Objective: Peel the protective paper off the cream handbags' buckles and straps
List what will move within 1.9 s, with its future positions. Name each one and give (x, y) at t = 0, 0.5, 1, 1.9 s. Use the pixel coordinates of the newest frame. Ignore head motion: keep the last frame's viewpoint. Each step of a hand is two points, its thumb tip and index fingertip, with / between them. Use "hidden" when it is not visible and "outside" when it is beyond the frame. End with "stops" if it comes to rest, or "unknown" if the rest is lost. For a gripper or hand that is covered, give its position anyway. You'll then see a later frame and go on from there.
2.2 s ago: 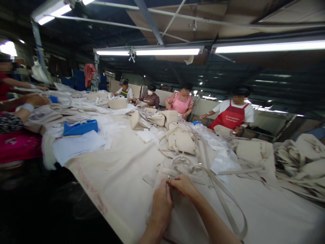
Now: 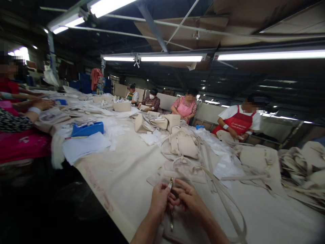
right hand: (177, 194)/(173, 178) (172, 184)/(169, 187) (177, 187)/(172, 191) (170, 182)/(172, 187)

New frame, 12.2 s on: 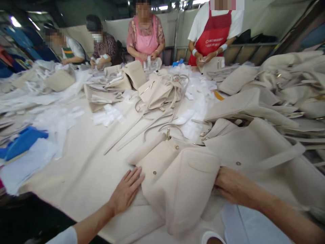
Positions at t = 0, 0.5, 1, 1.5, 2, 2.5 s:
cream handbag with flap and gold clasp: (175, 178) (170, 178) (164, 179) (159, 193) (154, 205) (129, 218)
left hand: (135, 190)/(144, 178) (136, 192)/(146, 182) (136, 200)/(144, 193) (125, 192)/(131, 187) (139, 217)/(142, 196) (137, 240)/(143, 213)

